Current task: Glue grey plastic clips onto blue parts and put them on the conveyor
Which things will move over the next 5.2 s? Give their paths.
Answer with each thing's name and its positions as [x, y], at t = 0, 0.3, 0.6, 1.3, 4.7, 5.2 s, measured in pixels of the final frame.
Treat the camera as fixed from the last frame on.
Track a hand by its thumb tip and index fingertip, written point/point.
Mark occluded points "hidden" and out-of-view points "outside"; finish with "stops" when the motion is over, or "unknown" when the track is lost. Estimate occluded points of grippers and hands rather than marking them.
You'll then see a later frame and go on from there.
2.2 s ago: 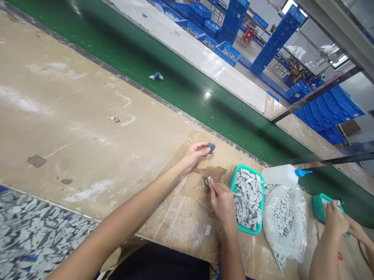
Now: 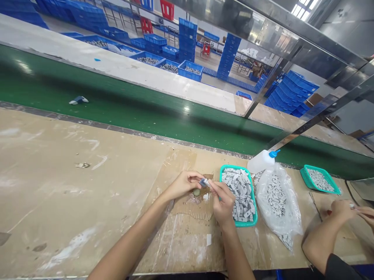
blue plastic part with grey tip: [203, 183] [203, 183] [205, 182] [200, 181] hidden [106, 117]
small grey plastic clip: [207, 182] [205, 181] [204, 179] [198, 174] hidden hidden
blue plastic part with grey tip: hidden hidden hidden [257, 151] hidden [186, 160]
small grey plastic clip: hidden hidden hidden hidden [218, 176] [200, 188]
left hand: [204, 188]/[205, 182] [205, 188]/[205, 183] [205, 186]/[205, 182] [197, 181]/[198, 173] unknown
right hand: [214, 188]/[207, 181] [214, 188]/[206, 180] [214, 189]/[205, 179] [233, 175]/[227, 173] [220, 181]/[218, 174] [203, 191]/[201, 189]

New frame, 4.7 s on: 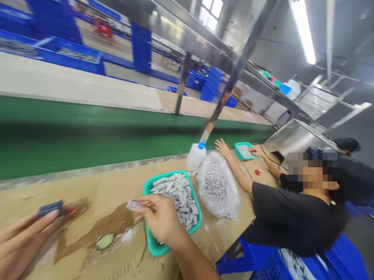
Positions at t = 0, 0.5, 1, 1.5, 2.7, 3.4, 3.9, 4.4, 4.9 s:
blue plastic part with grey tip: hidden outside outside outside [30, 269] [43, 252] [64, 181] [74, 149] hidden
small grey plastic clip: [134, 205] [104, 240] [93, 251] [89, 251] [95, 235] [92, 228] hidden hidden hidden
right hand: [139, 210]/[132, 203] [111, 243]/[107, 241] [102, 252]/[94, 258] [98, 253]/[91, 256] [115, 233]/[96, 233] [121, 231]/[90, 230] [162, 211]/[159, 198] [169, 206]/[159, 198] [160, 200]/[158, 196]

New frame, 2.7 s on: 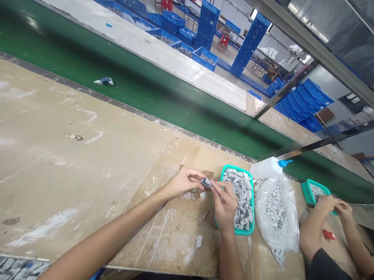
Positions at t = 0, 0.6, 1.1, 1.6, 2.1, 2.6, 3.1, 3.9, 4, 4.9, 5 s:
blue plastic part with grey tip: [205, 183] [206, 178] [206, 142] [206, 121] [130, 95] stops
blue plastic part with grey tip: hidden [260, 152] [260, 152] [260, 152] [260, 152] [248, 145] [232, 151] [184, 163] [181, 162] stops
small grey plastic clip: hidden hidden hidden hidden [230, 179] [242, 176] [247, 178] [200, 184] [197, 185] [194, 186] [197, 184]
right hand: [215, 189]/[210, 181] [213, 189]/[205, 176] [229, 193]/[229, 181] [230, 192]/[225, 181] [230, 184]/[231, 180] [247, 179]/[242, 174] [248, 180]/[240, 175] [202, 189]/[199, 181] [199, 191]/[196, 185] [197, 192]/[193, 186] [200, 191]/[196, 184]

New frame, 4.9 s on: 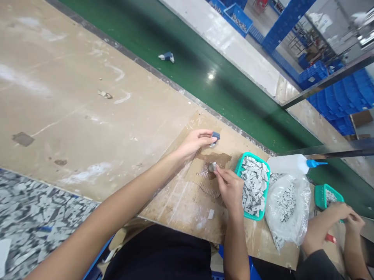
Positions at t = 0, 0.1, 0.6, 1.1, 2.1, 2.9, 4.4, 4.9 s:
blue plastic part with grey tip: [216, 137] [216, 138] [224, 158] [224, 165] [218, 163] [204, 145] [195, 87] [195, 87]
small grey plastic clip: [214, 166] [218, 164] [238, 164] [234, 164] [234, 164] [220, 146] hidden hidden
small grey plastic clip: hidden hidden hidden hidden hidden hidden [251, 166] [237, 178]
left hand: [219, 140]/[215, 135] [219, 141]/[215, 135] [226, 164]/[225, 157] [229, 172]/[229, 165] [235, 173]/[230, 165] [219, 157]/[221, 148] unknown
right hand: [217, 172]/[213, 166] [221, 172]/[217, 164] [241, 173]/[241, 166] [239, 173]/[236, 166] [240, 175]/[237, 166] [255, 175]/[250, 166] [251, 170]/[251, 167] [235, 182]/[233, 176]

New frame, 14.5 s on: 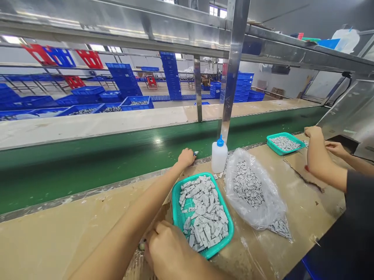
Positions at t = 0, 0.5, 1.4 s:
small grey plastic clip: [143, 244] [143, 240] [118, 258]
blue plastic part with grey tip: [195, 153] [137, 183] [119, 261]
left hand: [198, 157]/[196, 155] [145, 179]/[145, 179] [121, 273]/[127, 252]
right hand: [149, 248]/[146, 246] [150, 243]/[141, 245] [137, 257]/[111, 261]

